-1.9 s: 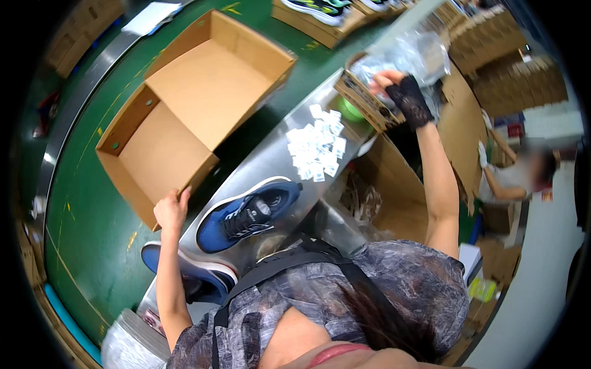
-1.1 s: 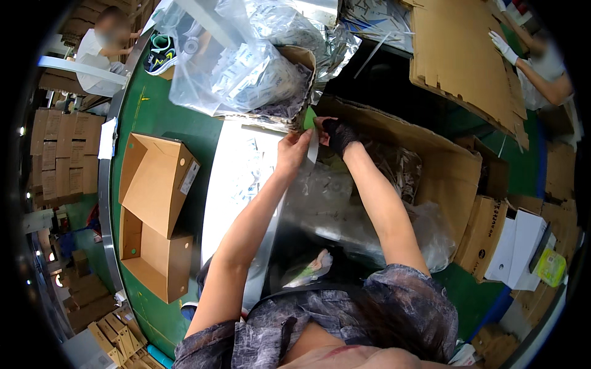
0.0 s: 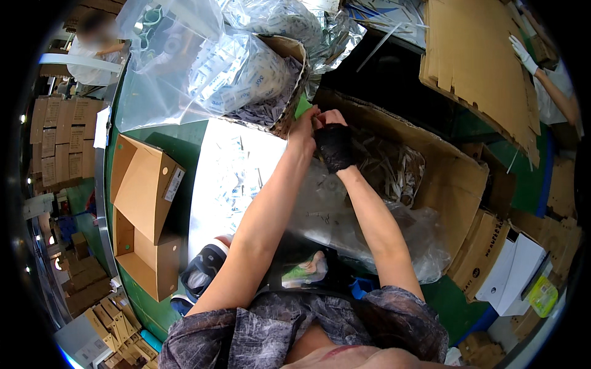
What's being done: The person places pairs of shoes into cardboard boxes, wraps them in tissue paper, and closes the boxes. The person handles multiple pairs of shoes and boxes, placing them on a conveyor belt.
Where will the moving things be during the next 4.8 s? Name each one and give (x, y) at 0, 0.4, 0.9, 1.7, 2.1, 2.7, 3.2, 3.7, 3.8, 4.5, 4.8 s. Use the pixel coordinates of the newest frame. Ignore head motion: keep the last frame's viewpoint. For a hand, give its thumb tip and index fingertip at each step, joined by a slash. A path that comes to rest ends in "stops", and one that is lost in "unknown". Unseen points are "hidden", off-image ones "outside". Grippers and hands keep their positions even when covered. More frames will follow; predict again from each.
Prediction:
brown shoebox printed LIBERATE YOUR TOES: (146, 217) (146, 217) (146, 217) (146, 217) (155, 218) (159, 201) (160, 207) stops
small green sticker: (304, 107) (311, 116) (131, 228) (143, 219) (147, 227) (144, 206) (141, 211) stops
sticker backing strip: (312, 129) (315, 147) hidden hidden hidden (298, 147) (298, 147) hidden hidden hidden hidden
small white and purple packets: hidden hidden hidden hidden hidden hidden (305, 85) (210, 170) (193, 178) (154, 262) (154, 262)
left hand: (315, 105)/(316, 109) (305, 115)/(315, 114) (179, 241)/(185, 231) (146, 220)/(145, 226) (143, 223)/(151, 231) (145, 210)/(153, 211) (146, 243)/(151, 240) (151, 242)/(149, 215) (137, 236)/(142, 228) (264, 350)/(269, 344) (300, 348)/(305, 340)
right hand: (319, 121)/(321, 120) (328, 122)/(335, 121) (128, 217)/(131, 210) (143, 216)/(142, 211) (137, 237)/(133, 229) (287, 113)/(289, 108) (280, 89)/(281, 82) (156, 217)/(162, 207) (150, 230)/(147, 216) (233, 306)/(235, 301) (267, 329)/(268, 324)

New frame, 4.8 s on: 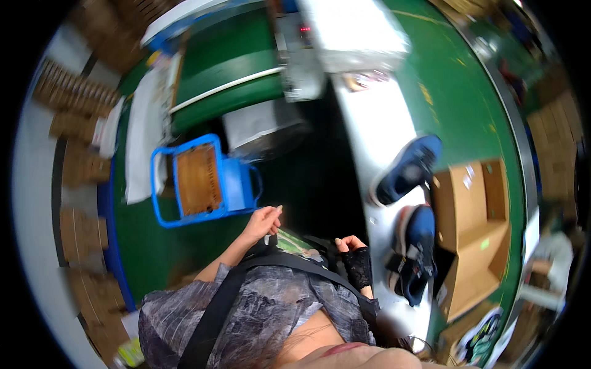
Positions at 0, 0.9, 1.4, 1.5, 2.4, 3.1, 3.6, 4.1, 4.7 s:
white tissue paper sheet: hidden (135, 150) (135, 150) (135, 150) (133, 155) (128, 160) (122, 160) stops
left hand: (280, 208)/(281, 216) (159, 234)/(164, 237) (145, 176)/(144, 175) (149, 173)/(146, 169) (146, 169)/(146, 170) (144, 196)/(144, 194) (137, 187)/(137, 191) stops
right hand: (337, 241)/(340, 247) (216, 182)/(226, 186) (204, 177)/(204, 166) stops

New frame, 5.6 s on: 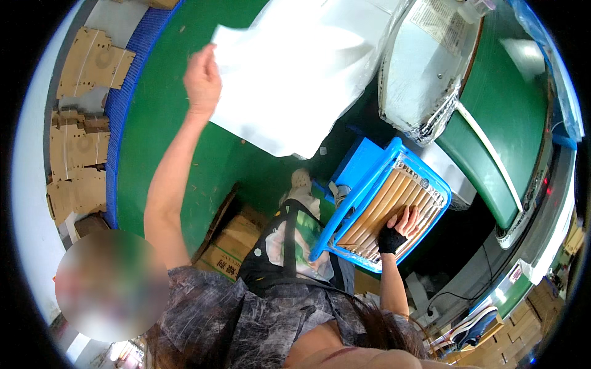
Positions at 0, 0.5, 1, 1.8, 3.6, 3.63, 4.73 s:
white tissue paper sheet: (291, 83) (366, 124) (317, 96) (295, 68) (289, 71) (289, 70) outside
left hand: (213, 56)/(214, 45) (334, 195)/(348, 186) (295, 180)/(300, 167) (224, 104)/(229, 98) (260, 61)/(265, 41) (269, 66)/(276, 46) outside
right hand: (397, 216)/(408, 207) (389, 212)/(405, 203) (351, 201)/(339, 189) (325, 141)/(322, 151) (314, 97)/(304, 110) (312, 96)/(305, 108) (262, 119)/(278, 92)

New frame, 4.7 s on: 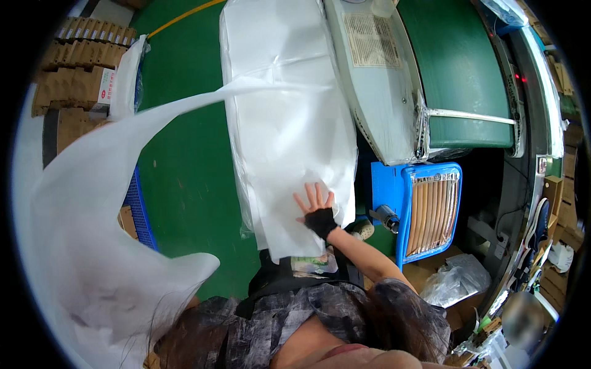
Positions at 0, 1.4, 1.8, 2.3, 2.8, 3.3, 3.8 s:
white tissue paper sheet: (97, 198) (507, 287) (524, 265) (551, 227) (554, 200) (550, 198) (555, 199)
blue sneaker with orange sole: hidden (541, 218) (541, 218) (541, 218) (541, 218) (542, 215) (567, 190)
left hand: (162, 193)/(173, 185) (511, 283)/(524, 271) (512, 245)/(535, 226) (568, 182)/(575, 182) (557, 165)/(559, 167) (554, 145)/(547, 137) (560, 137)/(558, 133)
right hand: (299, 218)/(297, 193) (484, 318)/(486, 317) (510, 314)/(509, 313) (531, 286)/(532, 289) (524, 273)/(522, 273) (530, 235)/(530, 238) (564, 203)/(560, 202)

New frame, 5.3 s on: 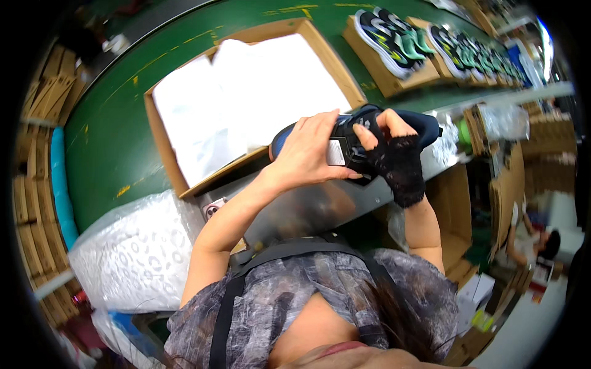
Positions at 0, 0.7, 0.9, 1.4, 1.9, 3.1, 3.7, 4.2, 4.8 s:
brown shoebox printed LIBERATE YOUR TOES: (251, 103) (242, 97) (242, 92) (267, 90) (280, 87) (214, 341) (211, 362) (211, 362) hidden
blue sneaker with orange sole and hang tag: (356, 143) (225, 108) (220, 108) hidden hidden hidden hidden hidden hidden
pair of black and mint sneakers: (392, 42) (392, 42) (392, 42) (392, 42) (392, 42) (392, 42) (392, 42) (373, 27) (370, 99)
left hand: (346, 170)/(335, 112) (213, 102)/(219, 113) (218, 97)/(215, 124) (210, 127)/(212, 124) (224, 113)/(241, 106) outside/(237, 351) (175, 284)/(172, 283) (217, 187)/(201, 191) (370, 69)/(361, 61)
right hand: (362, 130)/(379, 132) (304, 130)/(297, 133) (300, 124)/(301, 117) (321, 159)/(311, 127) (340, 88)/(338, 76) (191, 290)/(153, 280) (342, 64)/(342, 52) (385, 46)/(382, 35) (418, 126)/(411, 114)

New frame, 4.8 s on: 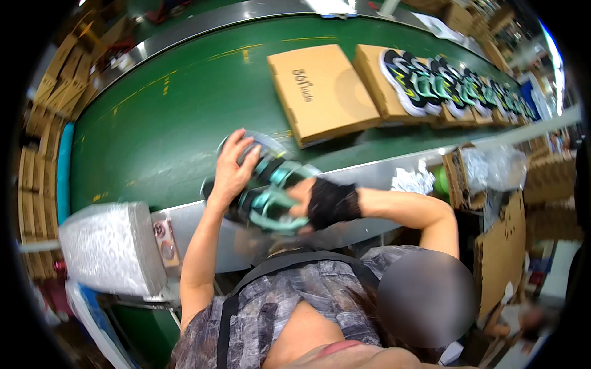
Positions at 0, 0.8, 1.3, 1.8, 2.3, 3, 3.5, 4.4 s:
pair of black and mint sneakers: (263, 184) (272, 219) stops
brown 361 Kids shoebox: (321, 92) (293, 104) (280, 120) stops
white desiccant packet: hidden hidden (397, 212) (312, 134) (215, 123) stops
left hand: (254, 152)/(251, 141) (253, 172)/(244, 169) (139, 197)/(135, 192) (134, 232)/(120, 226) (125, 229)/(120, 226) (133, 233)/(123, 231) (135, 247)/(128, 247) (119, 252)/(118, 248)
right hand: (306, 228)/(301, 210) (351, 140)/(363, 124) (390, 213)/(394, 211) (315, 165)/(321, 150) (264, 180)/(267, 156) (255, 183)/(255, 163) (253, 181)/(252, 162) (254, 181)/(250, 168)

